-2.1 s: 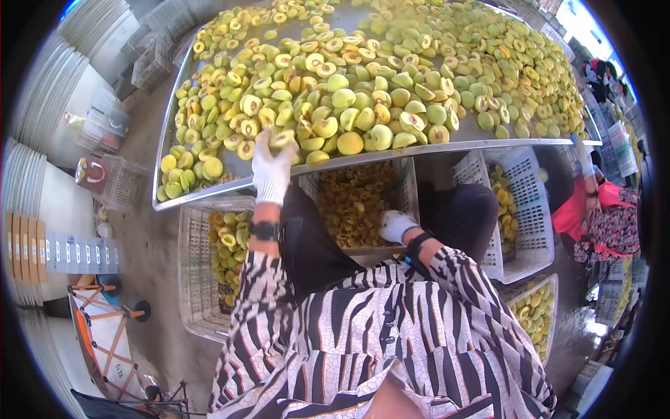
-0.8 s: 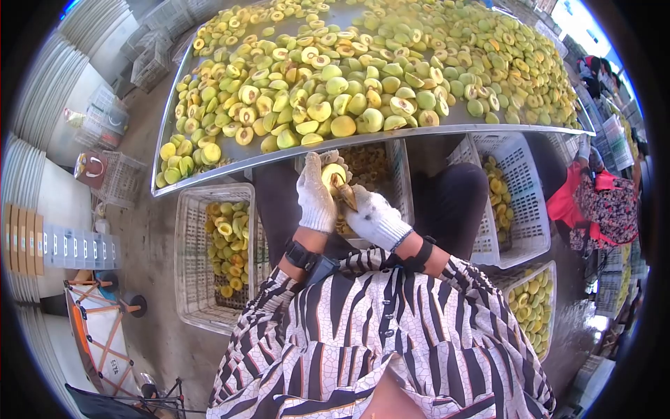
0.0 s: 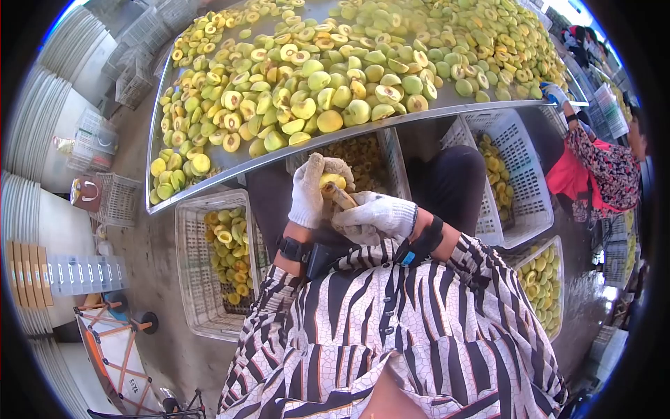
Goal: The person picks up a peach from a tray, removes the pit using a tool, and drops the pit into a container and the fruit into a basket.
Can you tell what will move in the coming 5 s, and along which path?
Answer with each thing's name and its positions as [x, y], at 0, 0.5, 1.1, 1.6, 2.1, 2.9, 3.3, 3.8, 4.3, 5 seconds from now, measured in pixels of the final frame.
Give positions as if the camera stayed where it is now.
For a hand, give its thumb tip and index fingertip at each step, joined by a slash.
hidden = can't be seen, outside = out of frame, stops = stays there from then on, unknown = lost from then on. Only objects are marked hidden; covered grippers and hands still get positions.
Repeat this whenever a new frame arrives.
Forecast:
wooden-handled pitting tool: [340, 197] [339, 197] [362, 181] [354, 190] [357, 196] [352, 170] [346, 173] [359, 181] [359, 198] [365, 185]
yellow-green peach half: [332, 184] [333, 181] [214, 189] hidden hidden hidden hidden hidden hidden hidden
green peach half: hidden hidden hidden [273, 137] [170, 169] hidden hidden hidden hidden hidden
yellow peach half with red center: hidden hidden hidden hidden [257, 149] [251, 151] [324, 161] [344, 170] [353, 183] hidden
left hand: [317, 153]/[342, 169] [311, 153]/[336, 162] [226, 168]/[215, 166] [278, 138]/[264, 131] [178, 169]/[164, 165] [239, 146]/[241, 140] [303, 146]/[315, 139] [331, 157]/[338, 142] [330, 147]/[356, 172] [246, 149]/[229, 147]
right hand: [338, 220]/[348, 227] [337, 220]/[344, 223] [372, 190]/[371, 185] [356, 198]/[357, 191] [356, 204]/[363, 196] [345, 183]/[353, 176] [343, 187]/[351, 180] [356, 198]/[358, 190] [357, 222]/[357, 223] [359, 197]/[364, 206]

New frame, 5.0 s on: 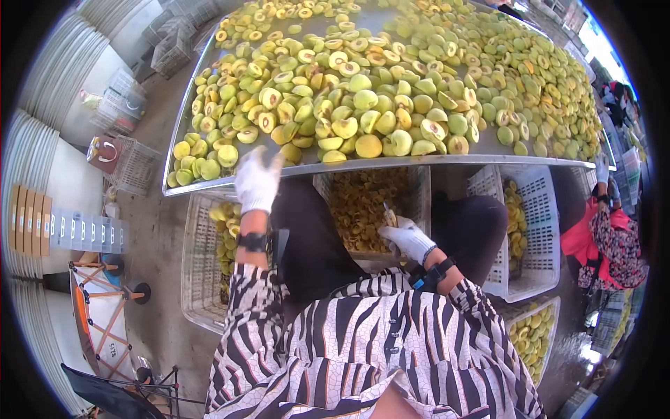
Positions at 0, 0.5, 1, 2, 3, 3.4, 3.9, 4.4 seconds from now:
wooden-handled pitting tool: [390, 217] [390, 215] [358, 217] [368, 226] [388, 219] [381, 213] [389, 208] [374, 209]
yellow-green peach half: [290, 154] [266, 152] [340, 204] [358, 215] [227, 231] hidden hidden hidden
yellow peach half with red center: hidden hidden hidden hidden hidden [274, 132] [287, 154] [359, 193]
left hand: [279, 157]/[261, 150] [266, 142]/[267, 136] [321, 179]/[343, 182] [337, 184]/[360, 195] [251, 178]/[252, 176] [281, 137]/[268, 126] [273, 140]/[289, 139] [343, 176]/[358, 172]
right hand: [382, 229]/[385, 237] [380, 227]/[382, 231] [354, 234]/[364, 224] [361, 242]/[366, 226] [388, 229]/[391, 221] [376, 222]/[386, 217] [385, 217]/[391, 210] [370, 223]/[378, 216]

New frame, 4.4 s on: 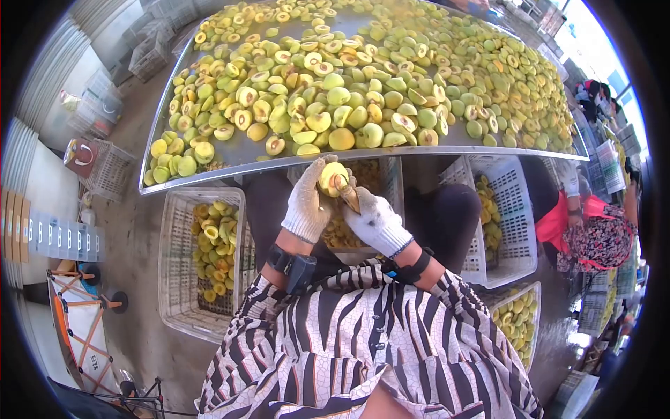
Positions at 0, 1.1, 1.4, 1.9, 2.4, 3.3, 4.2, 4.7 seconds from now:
wooden-handled pitting tool: [349, 196] [369, 219] [364, 219] [352, 222] [351, 218] [347, 224] [334, 218] [356, 214]
yellow peach half with red center: [334, 179] [356, 213] [353, 206] [340, 212] [339, 205] [342, 209] [317, 197] hidden
left hand: [319, 162]/[333, 160] [363, 182]/[366, 198] [350, 183]/[356, 201] [325, 178]/[348, 205] [312, 180]/[340, 188] [343, 187]/[354, 206] [297, 172]/[311, 179] [253, 147]/[239, 138]
right hand: [346, 209]/[353, 204] [375, 228]/[380, 222] [365, 232]/[369, 226] [356, 234]/[360, 227] [348, 235]/[351, 228] [346, 245]/[353, 254] [340, 231]/[342, 222] [362, 221]/[364, 217]

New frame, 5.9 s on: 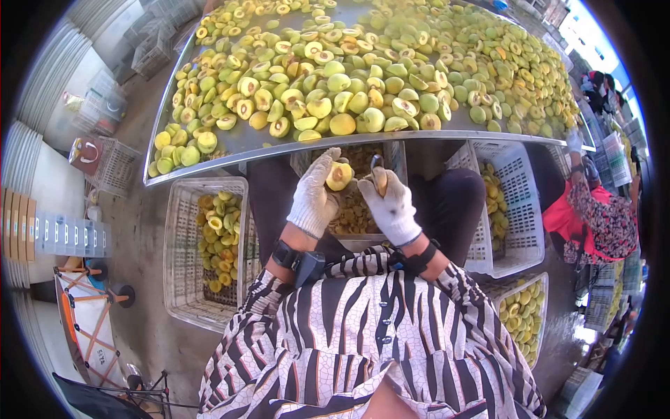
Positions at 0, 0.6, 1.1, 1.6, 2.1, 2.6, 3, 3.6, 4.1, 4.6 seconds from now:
wooden-handled pitting tool: [379, 177] [352, 199] [354, 208] [347, 212] [356, 198] [376, 164] [360, 167] [351, 197] [351, 208] [349, 217]
yellow peach half: [338, 175] [345, 183] [349, 191] [336, 191] hidden hidden hidden hidden hidden hidden
yellow-green peach half: hidden hidden hidden hidden hidden [301, 124] [335, 176] [338, 182] [344, 190] [348, 203]
left hand: [326, 158]/[337, 152] [326, 162]/[345, 167] [334, 160]/[354, 181] [321, 155]/[337, 174] [258, 131]/[238, 126] [302, 135]/[299, 112] [315, 154]/[339, 151] [322, 162]/[334, 156] [329, 166]/[352, 173] [355, 179]/[362, 195]
right hand: [360, 185]/[368, 178] [349, 212]/[354, 203] [349, 221]/[353, 215] [346, 225]/[350, 221] [355, 204]/[363, 201] [363, 172]/[363, 176] [346, 177]/[351, 168] [342, 213]/[347, 206] [341, 224]/[345, 224] [344, 237]/[349, 238]

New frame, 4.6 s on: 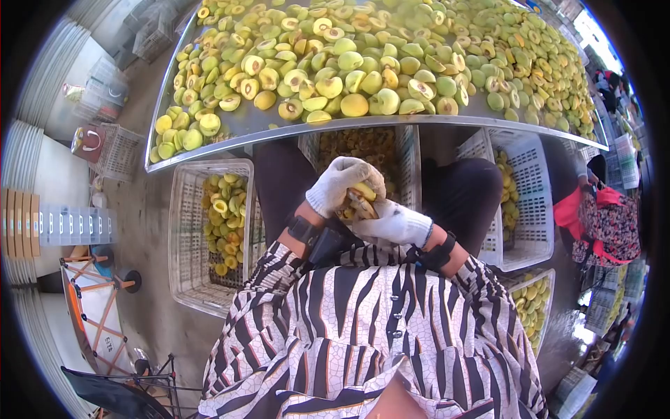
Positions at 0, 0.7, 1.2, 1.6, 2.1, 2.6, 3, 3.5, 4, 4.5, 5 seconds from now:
wooden-handled pitting tool: [361, 206] [374, 174] [381, 165] [361, 178] [364, 190] [360, 207] [361, 194] [369, 183] [361, 166] [361, 174] [366, 180]
yellow peach half with brown pit: [290, 109] [290, 109] [294, 117] [346, 162] [353, 174] [358, 188] [330, 168] hidden hidden hidden hidden
yellow peach half: hidden hidden hidden hidden hidden hidden hidden hidden [292, 126] [348, 157] [357, 162]
left hand: [368, 167]/[375, 184] [273, 112]/[254, 105] [282, 107]/[294, 105] [329, 151]/[343, 142] [334, 139]/[355, 153] [340, 149]/[359, 178] [303, 139]/[322, 149] [299, 85]/[284, 86] [272, 110]/[289, 108] [328, 151]/[343, 135] [343, 160]/[354, 142]
right hand: [355, 228]/[360, 229] [363, 187]/[369, 195] [368, 181]/[370, 184] [354, 192]/[362, 184] [356, 208]/[360, 204] [353, 228]/[352, 232] [366, 216]/[362, 223] [365, 192]/[373, 188] [353, 183]/[360, 180] [354, 189]/[360, 180] [358, 193]/[361, 187]

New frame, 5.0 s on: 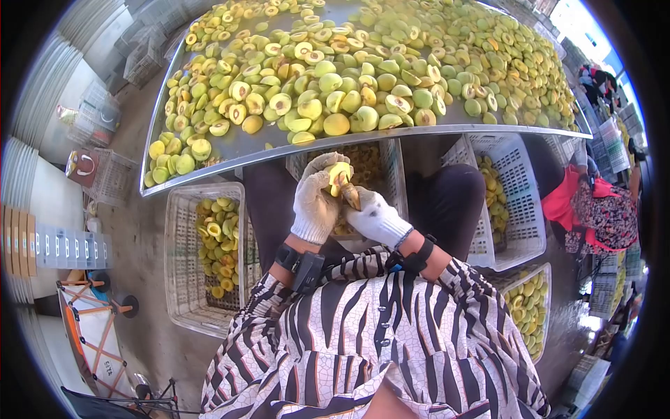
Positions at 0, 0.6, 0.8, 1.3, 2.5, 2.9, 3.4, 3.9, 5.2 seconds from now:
wooden-handled pitting tool: [350, 194] [350, 194] [349, 198] [341, 198] [353, 199] [365, 198] [350, 191] [343, 183] [347, 205]
yellow peach half: [339, 177] [337, 181] [338, 185] [332, 182] [209, 212] hidden hidden hidden hidden
yellow-green peach half with red pit: hidden hidden hidden hidden hidden [294, 119] [288, 160] [324, 172] [338, 188]
left hand: [326, 176]/[335, 158] [324, 159]/[340, 159] [324, 162]/[342, 171] [313, 157]/[337, 164] [239, 141]/[227, 141] [305, 115]/[281, 113] [265, 148]/[284, 140] [311, 153]/[324, 147] [330, 158]/[346, 177]
right hand: [343, 207]/[346, 201] [351, 206]/[356, 198] [353, 211]/[358, 202] [335, 215]/[339, 218] [362, 208]/[365, 203] [368, 211]/[373, 204] [348, 202]/[356, 198] [339, 196]/[346, 187] [342, 220]/[347, 217]

